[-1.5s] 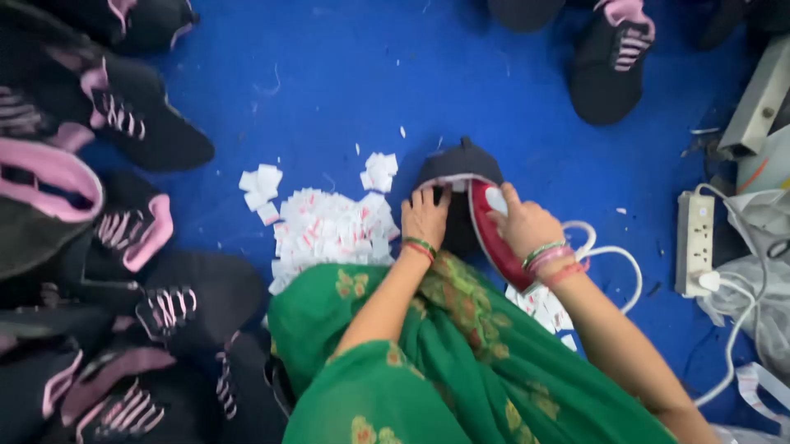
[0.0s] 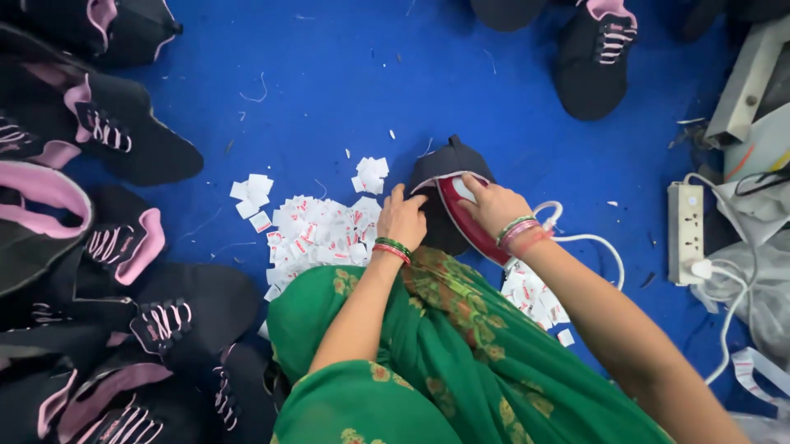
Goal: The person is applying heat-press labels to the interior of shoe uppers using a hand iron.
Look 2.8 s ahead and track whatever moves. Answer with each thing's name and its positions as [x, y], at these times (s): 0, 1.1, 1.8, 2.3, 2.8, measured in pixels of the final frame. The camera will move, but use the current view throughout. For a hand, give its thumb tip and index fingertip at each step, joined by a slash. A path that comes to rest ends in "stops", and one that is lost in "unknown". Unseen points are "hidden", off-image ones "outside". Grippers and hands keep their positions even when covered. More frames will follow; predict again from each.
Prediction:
red and white clothes iron: [479, 220] [499, 250] [516, 261] [577, 188] [514, 197]
black shoe upper with pink lining: [448, 191] [451, 204] [448, 207] [459, 220] hidden
left hand: [420, 214]/[425, 198] [418, 223]/[418, 190] [417, 218]/[427, 192] [435, 226]/[435, 209] [471, 24]/outside
right hand: [461, 202]/[466, 177] [480, 235]/[482, 208] [496, 232]/[505, 209] [609, 169]/[605, 170] [564, 186]/[572, 173]

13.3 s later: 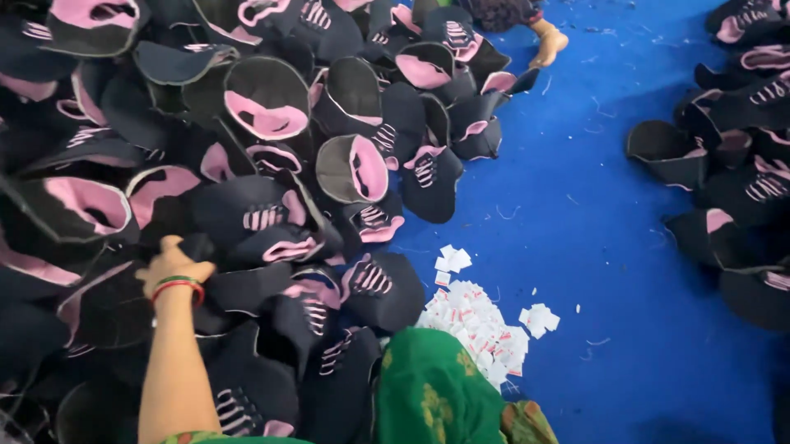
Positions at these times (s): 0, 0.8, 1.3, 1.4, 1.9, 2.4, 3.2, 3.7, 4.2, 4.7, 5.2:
black shoe upper with pink lining: [175, 232] [469, 160] [622, 344] [623, 354] [636, 363] [634, 378] [629, 368] [631, 364] [637, 364] stops
small white label: hidden hidden hidden hidden hidden hidden [610, 351] [643, 357] [646, 354] [650, 346] [649, 345]
left hand: [206, 269]/[168, 240] [465, 189]/[457, 167] [615, 402]/[623, 397] [605, 386]/[617, 383] [596, 380]/[606, 361] [544, 314]/[552, 314] [600, 345]/[606, 346] [634, 350]/[638, 354] [630, 353]/[639, 352] [613, 362]/[641, 352] [613, 362]/[640, 351]

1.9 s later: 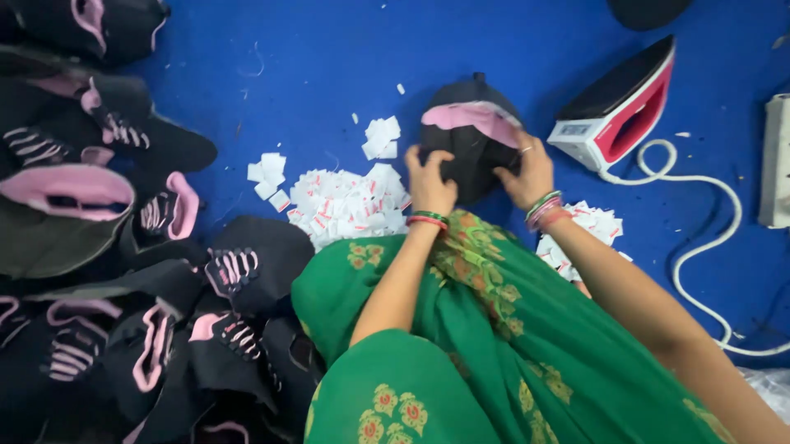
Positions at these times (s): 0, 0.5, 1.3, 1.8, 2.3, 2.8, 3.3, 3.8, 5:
red and white clothes iron: [617, 109] [617, 109] [617, 109] [617, 109] [617, 109] [617, 109] [617, 109] [618, 109] [539, 167]
black shoe upper with pink lining: [470, 136] [477, 150] [469, 143] [468, 137] [471, 135] [471, 133] [470, 132] [474, 144] [486, 147]
small white label: hidden hidden [439, 158] [471, 126] [471, 122] [470, 114] [468, 114] [476, 125] hidden
left hand: [451, 180]/[447, 158] [371, 161]/[379, 154] [431, 154]/[436, 150] [463, 122]/[468, 120] [461, 129]/[467, 121] [454, 150]/[468, 121] [455, 150]/[467, 120] [460, 157]/[474, 128] [474, 163]/[485, 137]
right hand: [497, 171]/[514, 130] [506, 181]/[519, 132] [493, 172]/[482, 137] [494, 167]/[482, 133] [493, 166]/[476, 128] [496, 157]/[479, 117] [495, 153]/[478, 114] [635, 130]/[659, 119] [502, 159]/[522, 131]

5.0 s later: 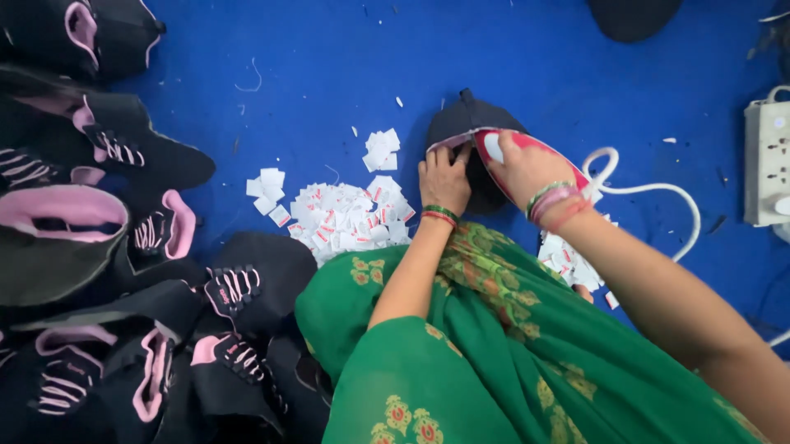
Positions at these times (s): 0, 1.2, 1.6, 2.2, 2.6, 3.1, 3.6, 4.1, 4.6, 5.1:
red and white clothes iron: [533, 170] [551, 175] [536, 158] [564, 159] [535, 144] [548, 149] [624, 123] [620, 153] [646, 113] [646, 113]
black shoe upper with pink lining: [472, 153] [491, 145] [486, 140] [484, 141] [484, 138] [489, 139] hidden hidden hidden hidden
black shoe upper with pink lining: [141, 144] [141, 144] [141, 144] [141, 144] [141, 144] [141, 144] [141, 144] [62, 155] [491, 162] [488, 153]
left hand: [462, 169]/[470, 143] [464, 171]/[460, 139] [459, 169]/[460, 131] [451, 164]/[456, 128] [458, 163]/[460, 129] [458, 160]/[461, 135] outside [142, 178]/[107, 160] [462, 197]/[437, 155] [366, 198]/[366, 183]
right hand: [493, 165]/[508, 134] [529, 181]/[531, 146] [512, 151]/[517, 119] [528, 154]/[540, 121] [502, 135]/[510, 111] [516, 145]/[523, 123] [660, 94]/[652, 100] [649, 150]/[651, 151] [511, 199]/[514, 167] [507, 200]/[497, 170]

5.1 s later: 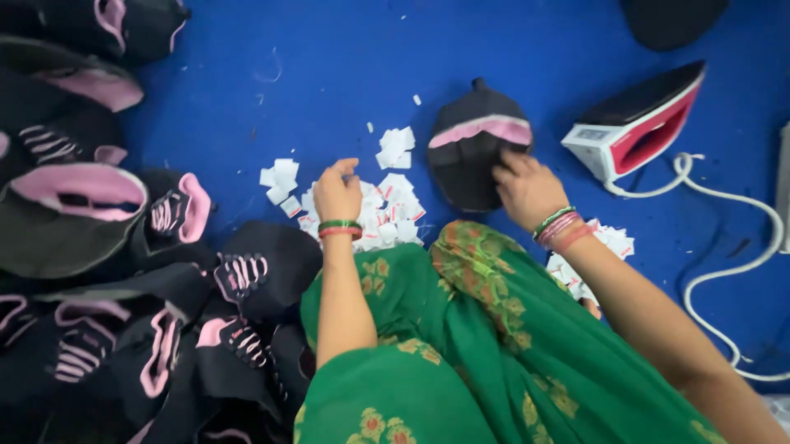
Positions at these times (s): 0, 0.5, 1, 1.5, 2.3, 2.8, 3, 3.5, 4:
red and white clothes iron: [638, 126] [638, 126] [638, 126] [638, 126] [638, 126] [638, 126] [638, 126] [609, 111] [609, 138]
black shoe upper with pink lining: [479, 146] [481, 167] [481, 164] [469, 155] [470, 156] [473, 153] [470, 151] [470, 153] [475, 159]
small white label: hidden [384, 165] [474, 183] [471, 152] hidden hidden hidden [466, 137] [475, 145]
left hand: [359, 176]/[361, 161] [377, 160]/[378, 154] [459, 175]/[465, 168] [464, 148]/[463, 145] [465, 161]/[468, 140] [464, 163]/[466, 136] [462, 164]/[464, 135] [461, 167]/[462, 136] [466, 172]/[472, 143]
right hand: [497, 200]/[490, 170] [484, 220]/[472, 158] [494, 151]/[487, 136] [503, 184]/[482, 152] [496, 169]/[476, 144] [494, 164]/[477, 137] [491, 162]/[474, 137] [649, 128]/[645, 110] [621, 132]/[643, 106]

